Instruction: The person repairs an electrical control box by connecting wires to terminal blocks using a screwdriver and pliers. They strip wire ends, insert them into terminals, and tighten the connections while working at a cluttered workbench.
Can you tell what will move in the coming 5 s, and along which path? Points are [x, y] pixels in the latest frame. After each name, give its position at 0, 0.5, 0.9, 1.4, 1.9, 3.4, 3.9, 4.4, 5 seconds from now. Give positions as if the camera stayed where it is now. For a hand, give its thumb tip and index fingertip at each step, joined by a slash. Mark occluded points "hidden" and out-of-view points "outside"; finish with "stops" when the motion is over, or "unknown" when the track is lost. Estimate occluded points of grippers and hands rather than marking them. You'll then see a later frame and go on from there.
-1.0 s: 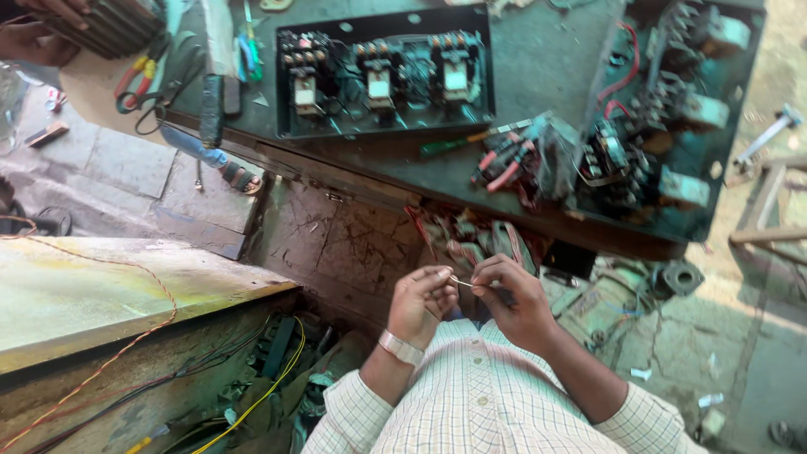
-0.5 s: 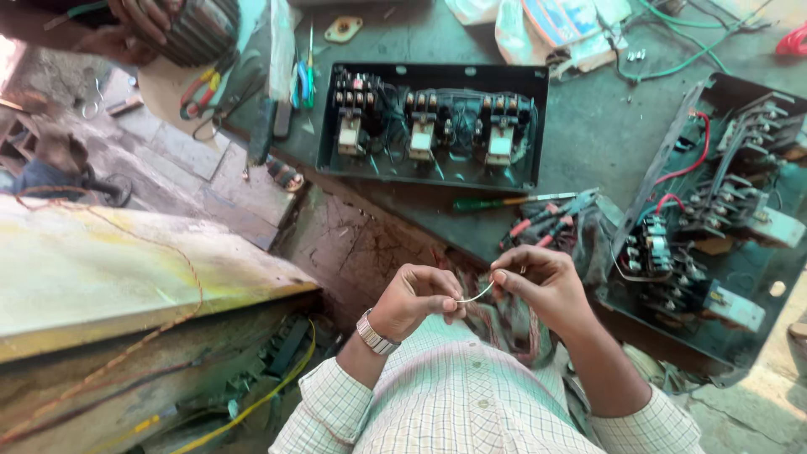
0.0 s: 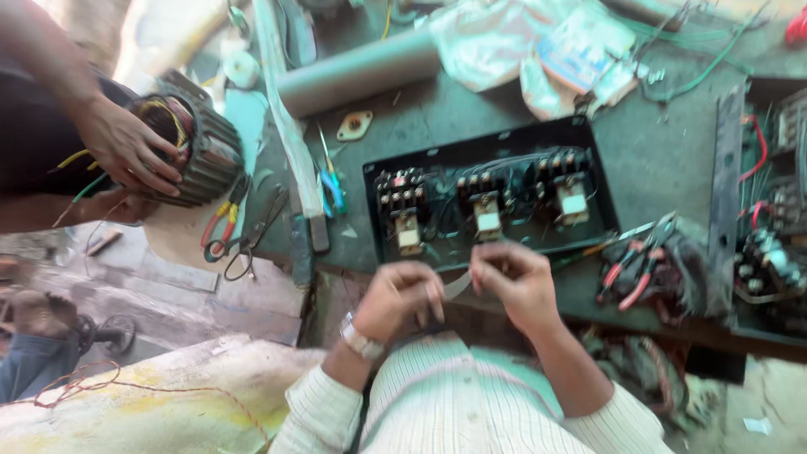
short white wire: [456, 285] [406, 204] [403, 208] [398, 201] [402, 208] [405, 205] [402, 203] [399, 203] [403, 213]
left hand: [436, 290]/[439, 292] [390, 201]/[389, 199] [387, 207]/[387, 205] [392, 207]/[391, 202] [387, 210]/[390, 196] [396, 211]/[394, 200] [393, 210]/[392, 202] [389, 208]/[390, 201] [384, 220]/[383, 213]
right hand: [478, 270]/[477, 258] [423, 192]/[430, 193] [418, 200]/[421, 194] [414, 204]/[412, 192] [424, 212]/[416, 198] [428, 207]/[417, 195] [421, 209]/[415, 198] [412, 208]/[409, 196] [425, 223]/[429, 203]

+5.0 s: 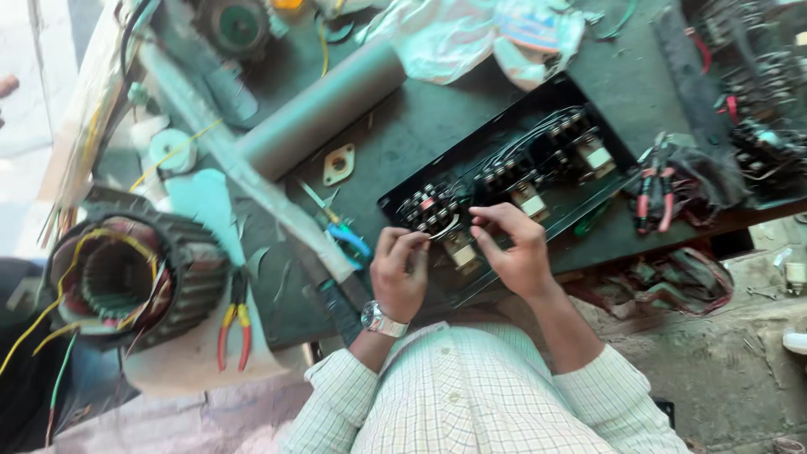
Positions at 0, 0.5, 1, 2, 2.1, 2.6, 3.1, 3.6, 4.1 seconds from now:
short white wire: [445, 228] [463, 263] [501, 264] [512, 292] [511, 293] [501, 287] [499, 288] [506, 286] [501, 273]
red and black handled pliers: [656, 187] [656, 187] [656, 187] [653, 175] [656, 173] [664, 172] [749, 172] [628, 228] [582, 245]
left hand: [425, 244]/[423, 236] [443, 270]/[443, 264] [492, 255]/[485, 245] [509, 274]/[505, 276] [508, 274]/[505, 276] [495, 272]/[492, 272] [494, 271]/[494, 268] [503, 268]/[506, 257] [498, 265]/[500, 247]
right hand: [472, 229]/[470, 207] [479, 257]/[476, 244] [516, 272]/[513, 262] [634, 188]/[680, 155] [637, 184]/[676, 157] [642, 178]/[681, 144] [747, 153]/[746, 143] [615, 256]/[627, 214] [585, 279]/[544, 225]

